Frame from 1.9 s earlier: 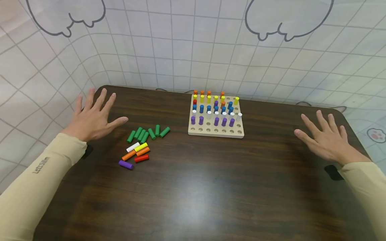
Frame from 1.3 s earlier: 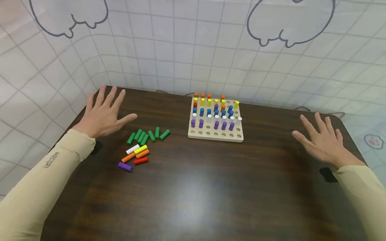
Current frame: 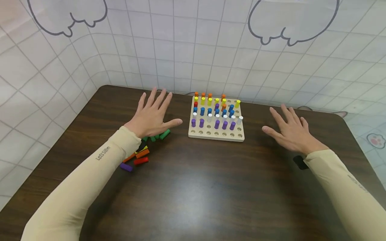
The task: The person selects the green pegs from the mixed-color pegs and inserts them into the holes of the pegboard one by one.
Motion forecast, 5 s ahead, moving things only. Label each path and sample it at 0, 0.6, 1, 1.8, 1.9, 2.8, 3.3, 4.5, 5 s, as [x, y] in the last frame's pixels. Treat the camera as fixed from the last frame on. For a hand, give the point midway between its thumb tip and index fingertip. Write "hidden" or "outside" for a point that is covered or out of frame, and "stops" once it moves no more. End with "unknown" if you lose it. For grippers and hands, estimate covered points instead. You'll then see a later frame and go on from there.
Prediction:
wooden pegboard: [217, 118] [217, 118] [217, 118] [217, 118] [217, 118] [217, 121] [216, 125] [214, 137] [214, 143]
right hand: [264, 118] [243, 118] unknown

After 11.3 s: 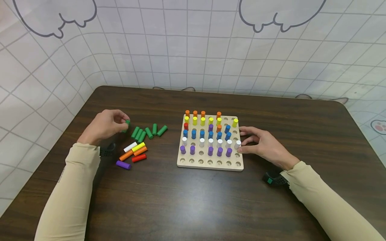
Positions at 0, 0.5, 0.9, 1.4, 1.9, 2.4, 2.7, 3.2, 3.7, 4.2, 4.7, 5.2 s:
green peg: [127, 125] [130, 121] [145, 116] [167, 119] [188, 127] [210, 135] [221, 142] [233, 147] [237, 153] [238, 158] [240, 159] [239, 162]
left hand: [130, 125] [132, 120] [147, 115] [168, 118] [188, 126] [209, 134] [220, 140] [232, 146] [236, 153] [237, 156] [239, 158] [239, 160]

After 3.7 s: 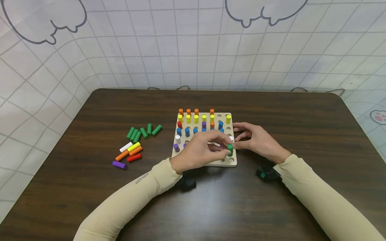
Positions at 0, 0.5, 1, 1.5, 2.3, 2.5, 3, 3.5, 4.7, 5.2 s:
green peg: [230, 149] [232, 154] stops
left hand: [228, 149] [229, 152] [232, 154] [232, 156] [231, 155] [229, 154] [216, 150] [196, 141] [142, 114] [135, 119]

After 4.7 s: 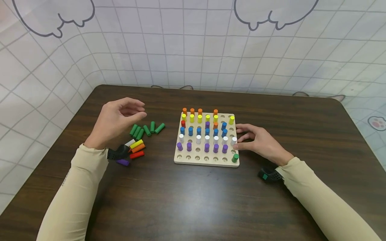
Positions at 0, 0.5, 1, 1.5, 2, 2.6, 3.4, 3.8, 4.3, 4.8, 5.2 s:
green peg: [133, 130] [133, 130] [133, 130] [134, 129] [133, 130] [131, 129] [130, 127] [131, 125] [136, 123] [140, 122] [145, 121]
left hand: [147, 112] [139, 117] [136, 121] [138, 125] [137, 127] [136, 127] [135, 126] [136, 124] [140, 122] [143, 121] [148, 121]

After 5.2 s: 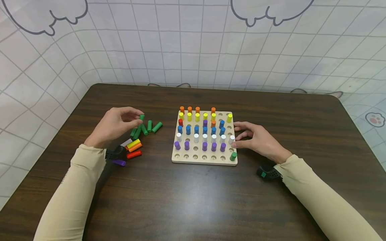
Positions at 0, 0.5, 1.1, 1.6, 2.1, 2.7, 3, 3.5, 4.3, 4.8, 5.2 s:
green peg: [141, 120] [151, 124] [163, 126] [176, 127] [191, 138] [209, 147] [215, 150] [221, 153] [224, 156] stops
left hand: [144, 120] [154, 122] [164, 125] [177, 127] [190, 138] [208, 147] [214, 149] [220, 152] [223, 155] stops

